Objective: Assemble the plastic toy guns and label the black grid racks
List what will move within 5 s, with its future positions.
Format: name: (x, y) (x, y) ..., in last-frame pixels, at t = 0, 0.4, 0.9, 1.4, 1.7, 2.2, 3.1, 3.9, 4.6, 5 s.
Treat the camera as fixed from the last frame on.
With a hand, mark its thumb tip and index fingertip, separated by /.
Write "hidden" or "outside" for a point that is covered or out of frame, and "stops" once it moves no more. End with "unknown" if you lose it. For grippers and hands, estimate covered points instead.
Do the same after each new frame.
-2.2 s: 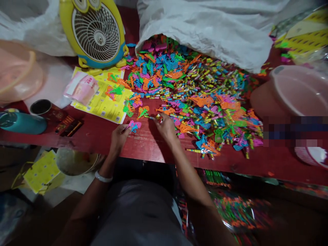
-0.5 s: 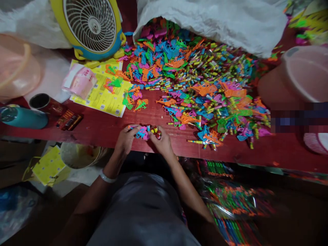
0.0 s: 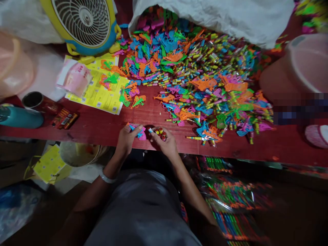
pink and blue toy gun: (139, 132) (140, 133) (152, 123) hidden hidden hidden hidden hidden hidden hidden
orange and green toy gun: (138, 101) (138, 101) (138, 101) (145, 126) (142, 128) (145, 141) (141, 131) (142, 128) (149, 105) (149, 105)
green toy gun with orange trim: (125, 98) (125, 98) (125, 98) (125, 98) (125, 98) (125, 98) (125, 98) (125, 98) (125, 97) (125, 105)
blue-tipped foil toy barrel: (152, 131) (151, 131) (164, 124) hidden hidden hidden hidden hidden hidden hidden
handful of yellow foil toy barrels: (161, 133) (158, 135) (172, 132) (152, 124) (146, 129) (153, 129) (157, 133) (154, 136) (165, 114) (162, 118)
left hand: (143, 126)/(142, 130) (145, 125)/(142, 130) (148, 114)/(146, 117) (142, 121)/(143, 122) (139, 124)/(140, 123) (147, 128)/(145, 126) (147, 126)/(145, 128) (150, 125)/(143, 128) (128, 100)/(122, 97) (127, 103)/(125, 108)
right hand: (151, 132)/(151, 130) (148, 133)/(148, 131) (163, 127)/(163, 125) (150, 124)/(147, 117) (143, 133)/(142, 121) (147, 129)/(148, 125) (149, 133)/(148, 129) (151, 140)/(147, 131) (166, 112)/(162, 102) (162, 101)/(159, 99)

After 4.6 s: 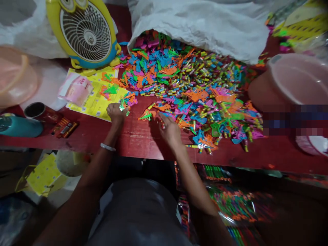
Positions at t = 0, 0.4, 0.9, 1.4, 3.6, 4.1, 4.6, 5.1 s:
green toy gun with orange trim: (124, 107) (123, 115) (139, 126) (140, 136) hidden hidden hidden hidden
blue and orange toy gun: hidden hidden (130, 101) (130, 101) (135, 132) (136, 137) (139, 140) hidden
handful of yellow foil toy barrels: (161, 123) (158, 127) (154, 133) (154, 136) (154, 131) (154, 134) (155, 143) (152, 143)
left hand: (126, 110)/(120, 107) (126, 113)/(124, 118) (143, 127)/(142, 125) (144, 132)/(142, 134) (139, 129)/(138, 131) (141, 135)/(139, 136) (146, 137)/(144, 138) (134, 136)/(134, 135)
right hand: (162, 122)/(158, 112) (159, 111)/(155, 109) (145, 132)/(144, 132) (146, 135)/(147, 134) (144, 132)/(146, 132) (141, 135)/(146, 132) (144, 143)/(146, 142) (146, 138)/(147, 133)

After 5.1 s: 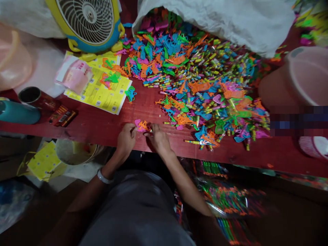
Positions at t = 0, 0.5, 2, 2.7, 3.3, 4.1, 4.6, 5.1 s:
pink and orange toy gun: (142, 126) (149, 123) (146, 138) (153, 133) hidden hidden hidden hidden
green and blue toy gun: (130, 94) (130, 94) (130, 94) (130, 94) (147, 117) (140, 130) (139, 132) hidden
handful of yellow foil toy barrels: (154, 136) (151, 136) (157, 133) (163, 131) (156, 123) (151, 128) (148, 131) hidden
left hand: (136, 129)/(136, 128) (149, 129)/(146, 125) (147, 130)/(144, 134) (152, 123)/(148, 126) (142, 123)/(143, 122) (145, 125)/(143, 126) (145, 128)/(141, 129) (144, 122)/(138, 110)
right hand: (148, 131)/(149, 126) (140, 135)/(144, 135) (150, 133)/(147, 130) (165, 132)/(157, 126) (154, 124)/(150, 115) (149, 129)/(146, 126) (147, 134)/(142, 131) (194, 118)/(214, 102)

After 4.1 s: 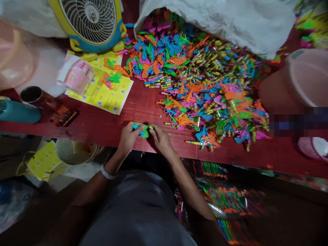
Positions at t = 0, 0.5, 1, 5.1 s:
left hand: (146, 126)/(144, 127) (146, 128)/(142, 130) (144, 122)/(138, 110) outside/(28, 245)
right hand: (150, 129)/(147, 126) (147, 134)/(142, 131) (196, 119)/(215, 103) unknown

